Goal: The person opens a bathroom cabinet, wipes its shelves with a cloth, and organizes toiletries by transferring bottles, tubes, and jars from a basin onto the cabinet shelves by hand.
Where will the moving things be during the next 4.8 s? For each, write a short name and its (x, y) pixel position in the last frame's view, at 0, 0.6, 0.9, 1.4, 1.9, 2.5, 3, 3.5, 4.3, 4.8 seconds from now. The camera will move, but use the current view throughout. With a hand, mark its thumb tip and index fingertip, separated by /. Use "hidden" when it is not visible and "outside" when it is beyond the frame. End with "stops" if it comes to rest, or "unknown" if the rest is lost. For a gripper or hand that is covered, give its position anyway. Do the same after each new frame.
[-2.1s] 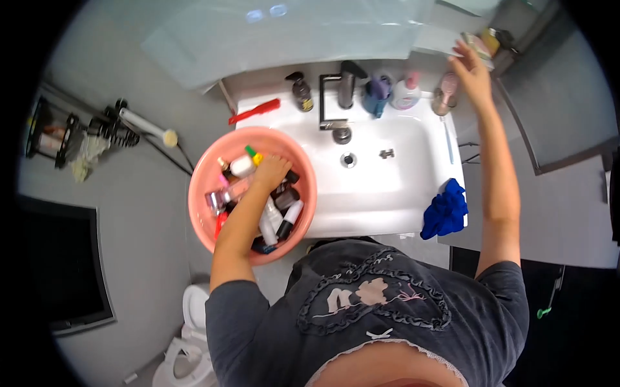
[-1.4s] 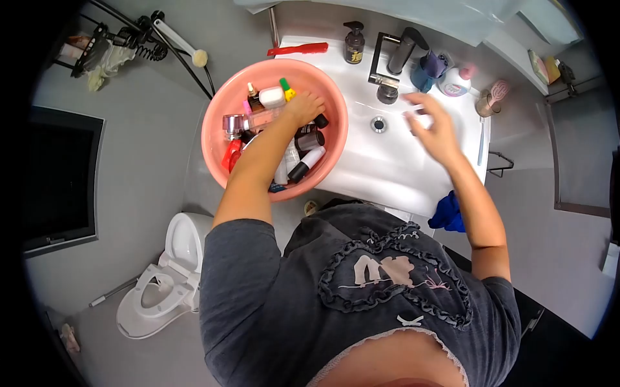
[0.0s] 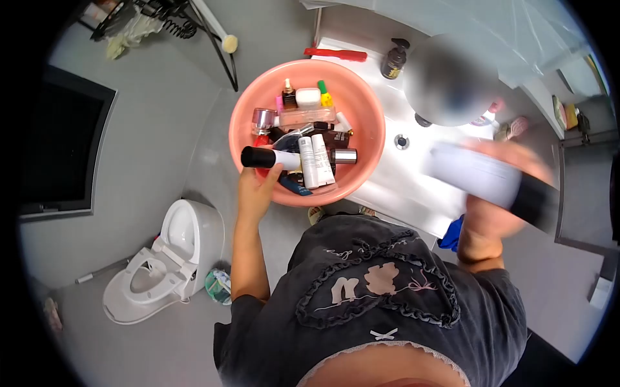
white bottle with black cap: (270, 159) (263, 287) (249, 337) (226, 328) (359, 241) (544, 74) hidden hidden hidden hidden
white bottle with black cap: (489, 182) (302, 212) (248, 271) hidden hidden hidden hidden hidden hidden hidden
white tube with orange stripe: (308, 163) (308, 163) (308, 163) (308, 163) (308, 163) (308, 163) (308, 163) (310, 172) (264, 126) (385, 131)
white tube with blue label: (323, 160) (323, 160) (323, 160) (323, 160) (323, 160) (323, 160) (323, 160) (323, 160) (330, 123) (401, 131)
left hand: (278, 165)/(267, 150) (268, 285)/(261, 279) (254, 334)/(249, 330) (233, 327)/(227, 322) (312, 268)/(302, 240) (394, 203)/(391, 194) (332, 190)/(329, 178) (309, 164)/(315, 166) (257, 123)/(262, 117) (383, 119)/(381, 115)
right hand: (460, 167)/(478, 128) (301, 225)/(294, 205) (247, 278)/(239, 264) (240, 314)/(225, 309) (353, 257)/(362, 230) (533, 81)/(538, 73) (535, 91)/(547, 83) (351, 162)/(342, 154) (328, 126)/(322, 124) (414, 134)/(399, 127)

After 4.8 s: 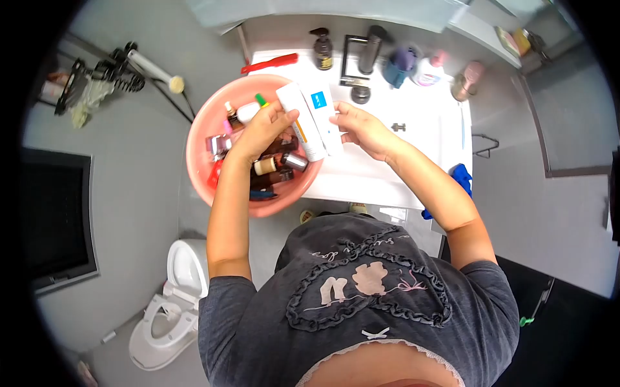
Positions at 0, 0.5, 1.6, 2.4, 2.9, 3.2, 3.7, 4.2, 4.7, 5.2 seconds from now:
white tube with orange stripe: (301, 121) (455, 98) outside outside outside outside (515, 108) (513, 18) outside hidden
white tube with blue label: (323, 115) (467, 110) (493, 13) (472, 3) stops
left hand: (297, 111)/(301, 108) (458, 98)/(449, 78) (363, 128)/(359, 110) (315, 142)/(309, 125) (224, 169)/(218, 159) (217, 172)/(212, 163) (222, 149)/(220, 142) (233, 143)/(231, 134) (216, 168)/(211, 160) (217, 165)/(208, 155)
right hand: (332, 113)/(320, 113) (450, 120)/(452, 90) (483, 14)/(490, 14) (474, 20)/(483, 9) outside (499, 4)/(498, 4) (586, 194)/(583, 152) (503, 18)/(507, 17) (475, 7)/outside (493, 20)/(494, 12)

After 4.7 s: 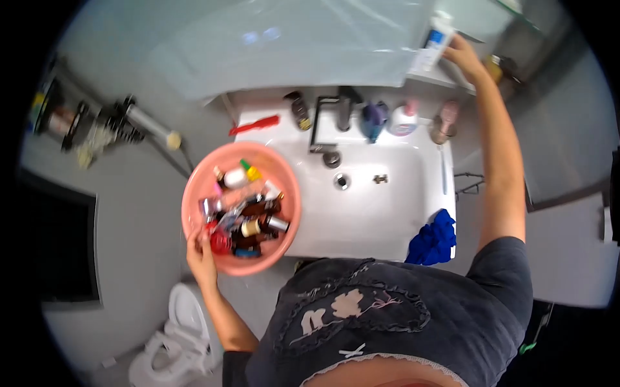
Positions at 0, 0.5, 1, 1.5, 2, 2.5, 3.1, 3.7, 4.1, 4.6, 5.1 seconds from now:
shiny silver tube: (235, 215) (235, 215) (230, 203) (299, 217) (498, 83) (468, 48) (454, 33) (455, 31) stops
tall brown bottle: (261, 208) (261, 208) (261, 208) (261, 208) (261, 208) (261, 208) (261, 208) (261, 208) (250, 208) (244, 202) (533, 63)
left hand: (203, 235)/(200, 227) (206, 228)/(199, 219) (218, 210)/(218, 207) (286, 215)/(292, 203) (296, 223)/(298, 207) (262, 228)/(260, 215) (230, 220)/(228, 211) (209, 215)/(207, 206) (197, 237)/(196, 228) (201, 233)/(201, 224) (207, 233)/(206, 225)
right hand: (438, 46)/(434, 35) (459, 56)/(460, 45) (409, 172)/(410, 157) (308, 227)/(299, 206) (489, 96)/(494, 90) (461, 56)/(469, 52) (443, 59)/(446, 50) (290, 200)/(283, 181) (266, 222)/(266, 206) (263, 217)/(265, 199) (520, 104)/(509, 70)

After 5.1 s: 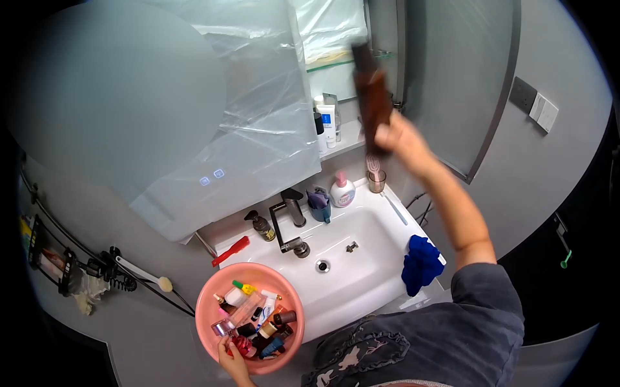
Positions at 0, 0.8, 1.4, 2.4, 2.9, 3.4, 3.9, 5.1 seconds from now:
tall brown bottle: (372, 100) (307, 35) hidden hidden hidden (314, 48) stops
tall brown bottle: (274, 337) (274, 337) (274, 337) (264, 343) (270, 292) (357, 38) (326, 31) hidden
left hand: (230, 343)/(226, 337) (223, 344)/(220, 339) (224, 344)/(217, 336) (227, 351)/(220, 344) (233, 345)/(229, 338) (230, 336)/(224, 329) (219, 352)/(214, 348) (231, 301)/(219, 299)
right hand: (371, 136)/(362, 118) (301, 51)/(308, 48) (334, 47)/(350, 26) (281, 337)/(274, 330) (302, 295)/(293, 280) (348, 46)/(353, 35) (323, 49)/(328, 41) (324, 250)/(321, 234)

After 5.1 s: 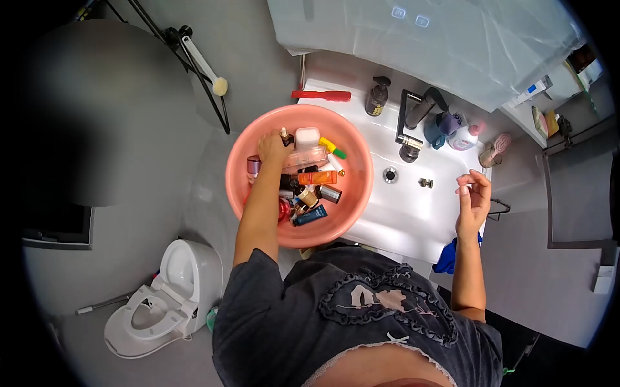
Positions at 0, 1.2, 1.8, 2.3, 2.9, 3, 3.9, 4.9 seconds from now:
amber dropper bottle: (287, 139) hidden hidden hidden hidden hidden (585, 73) (585, 73)
small brown jar with gold lid: hidden hidden hidden (299, 212) (298, 209) (316, 207) (593, 160) (592, 91)
left hand: (290, 145)/(278, 134) (402, 187)/(405, 158) (255, 203)/(242, 183) (262, 196)/(256, 181) (284, 217)/(273, 192) (278, 215)/(267, 191) (296, 223)/(285, 195) (303, 227)/(287, 206)

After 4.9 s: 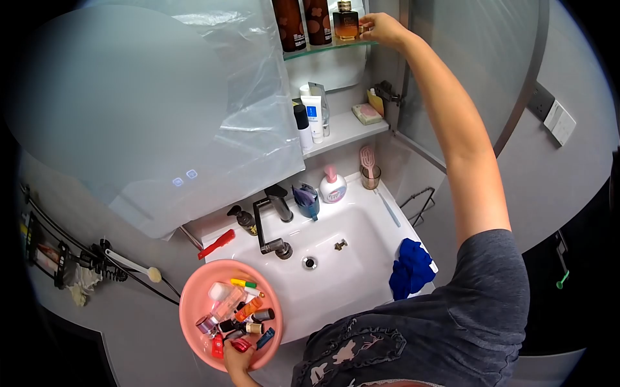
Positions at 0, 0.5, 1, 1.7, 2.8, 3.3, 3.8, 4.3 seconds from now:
round red jar: (240, 344) (231, 347) (221, 352) (223, 346) (243, 332) stops
small dark bottle with beige label: (253, 328) (253, 328) (253, 328) hidden outside outside outside outside
small blue tube: (265, 338) (265, 338) (265, 338) (264, 339) outside outside outside outside
left hand: (254, 349)/(234, 342) (243, 349)/(221, 337) (229, 356)/(210, 350) (235, 352)/(213, 341) (260, 336)/(236, 325) (260, 337)/(234, 332) (259, 330)/(232, 327) (258, 333)/(230, 329)
right hand: (361, 36)/(358, 23) (368, 24)/(363, 17) (356, 31)/(356, 20) (249, 342)/(246, 329) outside outside outside outside

